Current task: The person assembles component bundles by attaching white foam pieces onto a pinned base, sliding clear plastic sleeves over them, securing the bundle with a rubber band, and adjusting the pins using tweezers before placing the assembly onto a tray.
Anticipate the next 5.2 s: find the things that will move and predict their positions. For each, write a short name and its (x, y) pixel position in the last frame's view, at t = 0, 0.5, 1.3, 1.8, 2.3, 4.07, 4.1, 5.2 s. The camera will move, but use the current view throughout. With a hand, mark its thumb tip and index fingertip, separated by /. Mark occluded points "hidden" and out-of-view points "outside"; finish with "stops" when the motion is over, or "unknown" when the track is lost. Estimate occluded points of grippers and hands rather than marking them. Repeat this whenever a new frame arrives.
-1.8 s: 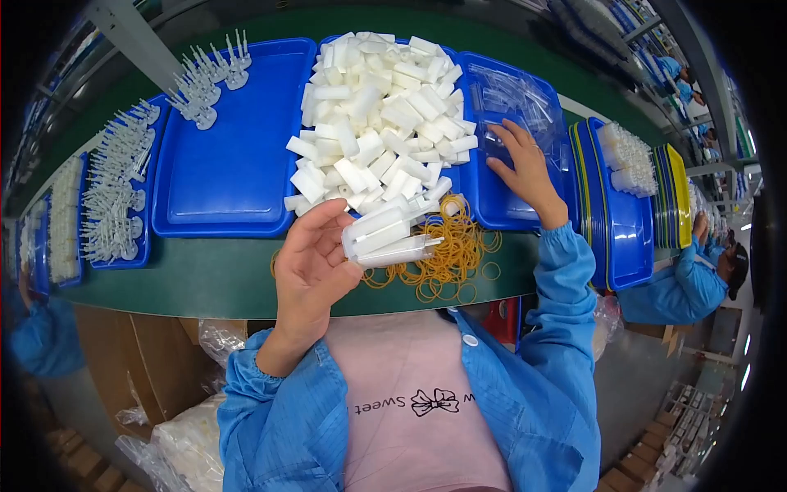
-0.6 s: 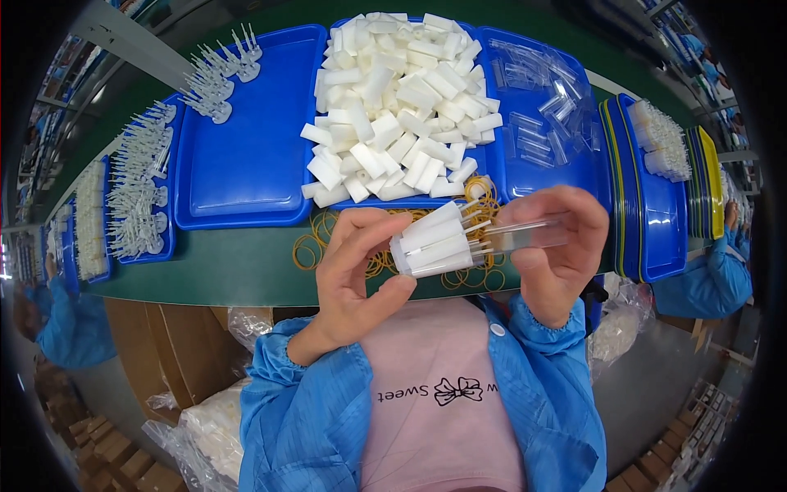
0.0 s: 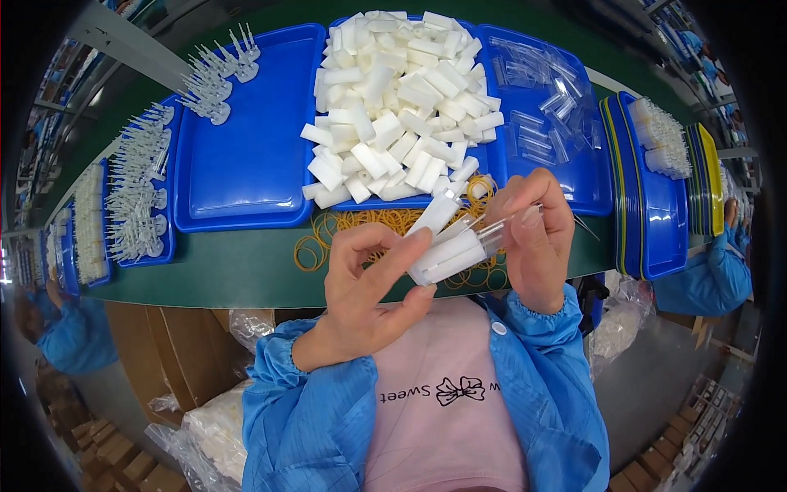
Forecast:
pinned base with white foam bundle: (443, 244) (447, 247) (444, 215) (443, 225) (418, 214) (466, 239) (466, 239) (472, 252)
clear plastic sleeve: (504, 230) (500, 231) (497, 204) (452, 241) (424, 229) hidden hidden hidden
clear plastic sleeve: hidden hidden hidden hidden (538, 143) (505, 226) (504, 226) (490, 211)
left hand: (423, 287)/(425, 237) (425, 291)/(446, 250) (418, 258)/(405, 203) (422, 262)/(408, 209) (387, 241)/(377, 195) (439, 277)/(462, 232) (439, 277)/(463, 234) (466, 248)/(485, 229)
right hand: (520, 215)/(511, 209) (497, 221)/(508, 213) (516, 200)/(528, 181) (472, 238)/(489, 221) (542, 157)/(546, 140) (511, 207)/(541, 205) (511, 206)/(541, 205) (491, 270)/(504, 183)

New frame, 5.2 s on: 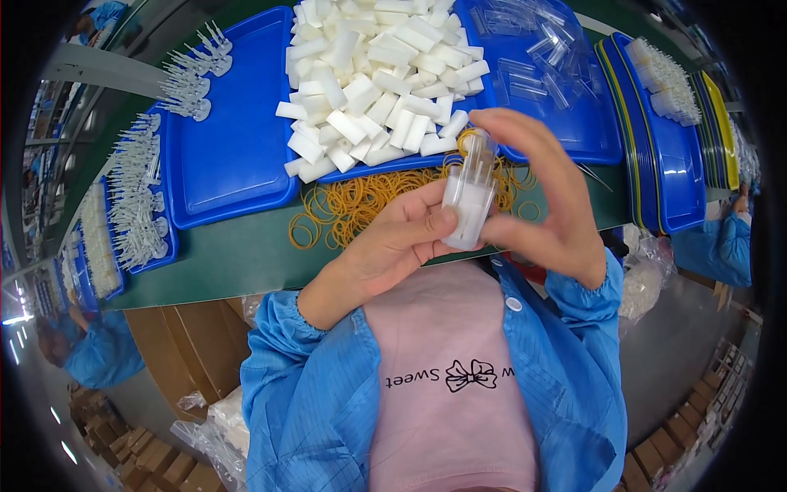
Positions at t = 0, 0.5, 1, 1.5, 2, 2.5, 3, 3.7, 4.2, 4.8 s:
pinned base with white foam bundle: (467, 209) (451, 219) (392, 206) (390, 212) (442, 237) (473, 235) (387, 195) (446, 227) (440, 207) (447, 213)
clear plastic sleeve: (477, 160) (452, 205) hidden hidden hidden hidden hidden hidden hidden hidden
yellow rubber band: hidden hidden hidden (520, 177) (538, 167) (491, 235) (390, 221) (418, 216) (435, 213) (439, 202)
left hand: (457, 204)/(481, 184) (439, 216)/(470, 192) (384, 191)/(436, 161) (376, 197)/(411, 187) (475, 277)/(464, 166) (469, 236)/(469, 210) (429, 243)/(429, 180) (427, 214)/(439, 137) (455, 268)/(408, 149) (440, 244)/(406, 145)
right hand: (488, 227)/(486, 126) (445, 259)/(446, 160) (555, 186)/(560, 138) (530, 180)/(531, 177) (555, 188)/(558, 189) (491, 231)/(497, 228) (472, 246)/(470, 229) (437, 244)/(426, 203) (449, 232)/(446, 203) (450, 247)/(447, 187)

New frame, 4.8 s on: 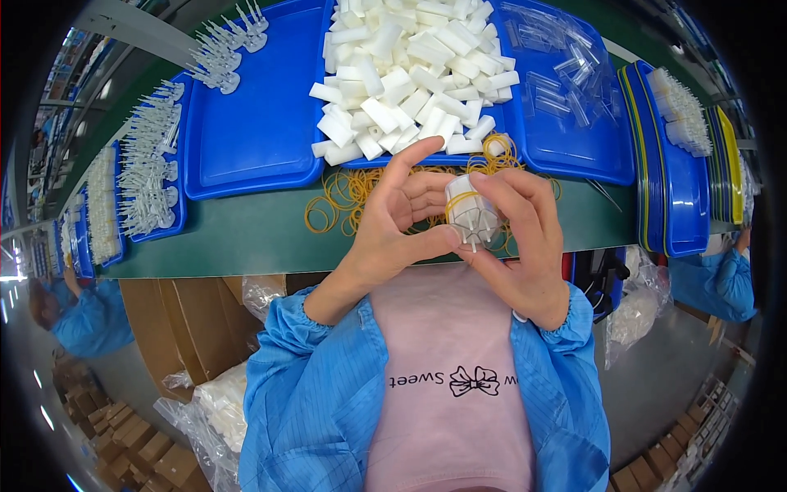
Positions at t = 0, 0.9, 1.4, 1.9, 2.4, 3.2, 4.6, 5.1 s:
pinned base with white foam bundle: (471, 209) (456, 237) (454, 277) (472, 228) (457, 219) (458, 220) (444, 213) (449, 216)
yellow rubber band: (465, 198) (456, 235) (453, 279) (473, 230) (458, 219) (459, 228) (440, 213) (449, 223)
metal tweezers: (604, 193) (604, 193) (590, 198) (589, 235) (567, 172) (550, 159) (539, 175) (552, 167)
left hand: (463, 239)/(436, 140) (399, 171)/(436, 153) (431, 298)/(475, 290) (483, 256)/(485, 195) (440, 194)/(480, 182) (455, 212)/(472, 185) (460, 223)/(454, 181) (443, 207)/(460, 186)
right hand: (469, 244)/(477, 182) (558, 213)/(567, 181) (598, 212)/(599, 193) (585, 230)/(576, 215) (572, 171)/(557, 158) (524, 179)/(514, 174) (490, 194)/(489, 187) (522, 185)/(513, 177)

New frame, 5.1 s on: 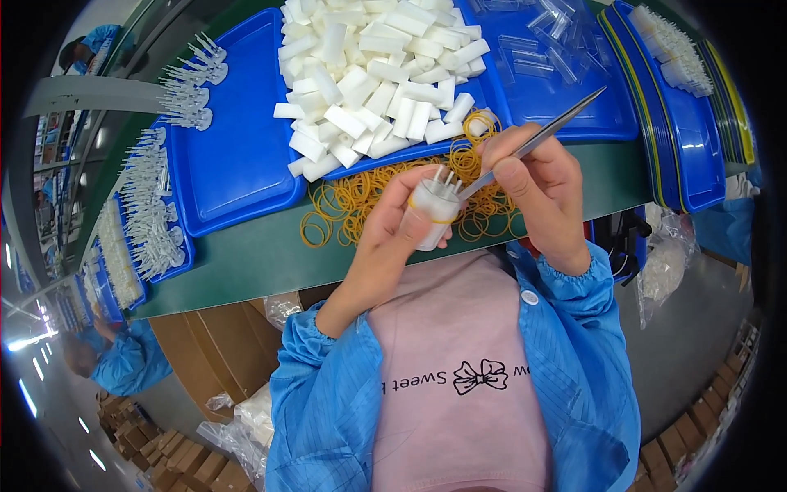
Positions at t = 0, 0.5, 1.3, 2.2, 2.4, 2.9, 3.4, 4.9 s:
pinned base with white foam bundle: (434, 213) (438, 224) (433, 222) (437, 231) (437, 235) (440, 225) (432, 218) (436, 227)
metal tweezers: (532, 143) (533, 142) (503, 140) (498, 143) (513, 154) (519, 147) (500, 142) (563, 140)
left hand: (423, 207)/(443, 177) (404, 190)/(461, 176) (423, 207)/(450, 176) (414, 207)/(458, 194) (409, 198)/(466, 213) (416, 195)/(461, 185) (423, 210)/(443, 172) (410, 181)/(469, 190)
right hand: (501, 169)/(491, 161) (501, 165)/(491, 155) (476, 172)/(469, 171) (466, 185)/(457, 182) (458, 199)/(459, 190) (489, 181)/(480, 178) (473, 167)/(467, 166) (533, 150)/(521, 142)

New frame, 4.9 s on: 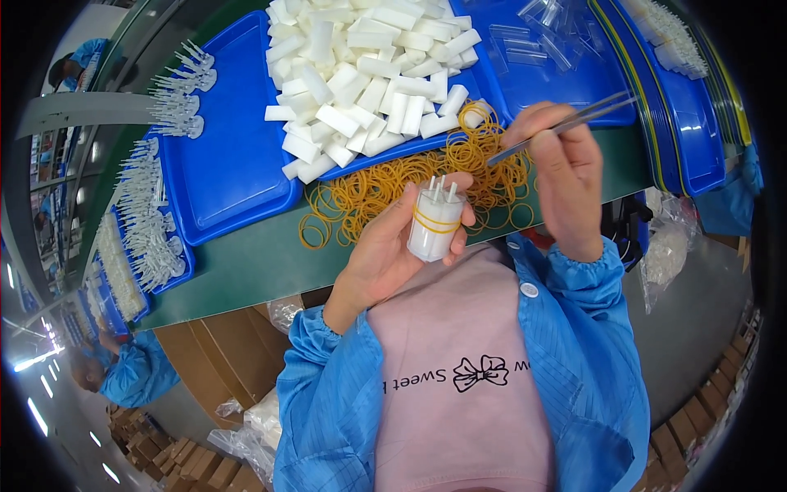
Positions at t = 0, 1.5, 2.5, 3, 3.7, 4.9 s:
pinned base with white foam bundle: (435, 223) (466, 198) (469, 193) (475, 191) (476, 204) (472, 216)
yellow rubber band: (435, 224) (470, 200) (465, 188) (468, 186) (475, 199) (461, 230)
metal tweezers: (561, 127) (612, 134) stops
left hand: (406, 177)/(467, 182) (449, 189)/(473, 166) (457, 183)/(475, 161) (454, 190)/(477, 159) (436, 180)/(490, 171) (442, 222)/(481, 181)
right hand: (530, 138)/(518, 131) (470, 233)/(465, 166) (468, 235)/(467, 161) (472, 231)/(477, 151) (472, 244)/(476, 166) (505, 230)/(486, 138)

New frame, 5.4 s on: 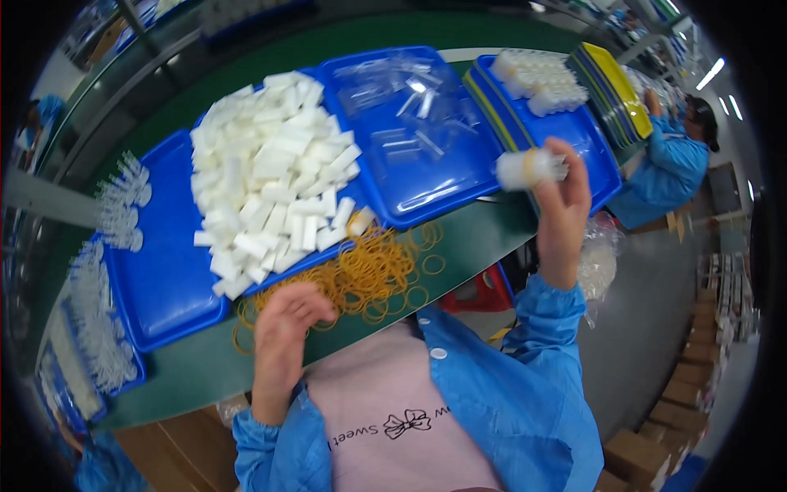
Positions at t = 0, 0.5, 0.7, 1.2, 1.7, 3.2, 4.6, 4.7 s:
pinned base with white foam bundle: (529, 169) (539, 96) stops
white pinned base: hidden hidden hidden hidden hidden (116, 250) (320, 336) (323, 335)
left hand: (285, 325)/(311, 283) (212, 340)/(235, 303) (213, 336)/(235, 303) (179, 328)/(196, 298) (155, 229)/(143, 211) (129, 271)/(118, 257) (312, 358)/(300, 349) (314, 357)/(304, 348)
right hand: (538, 180)/(546, 143) (540, 99)/(550, 80) (537, 99)/(548, 81) (479, 233)/(489, 198) (497, 225)/(499, 206) (482, 217)/(489, 204) (357, 258)/(339, 270) (364, 254)/(346, 266)

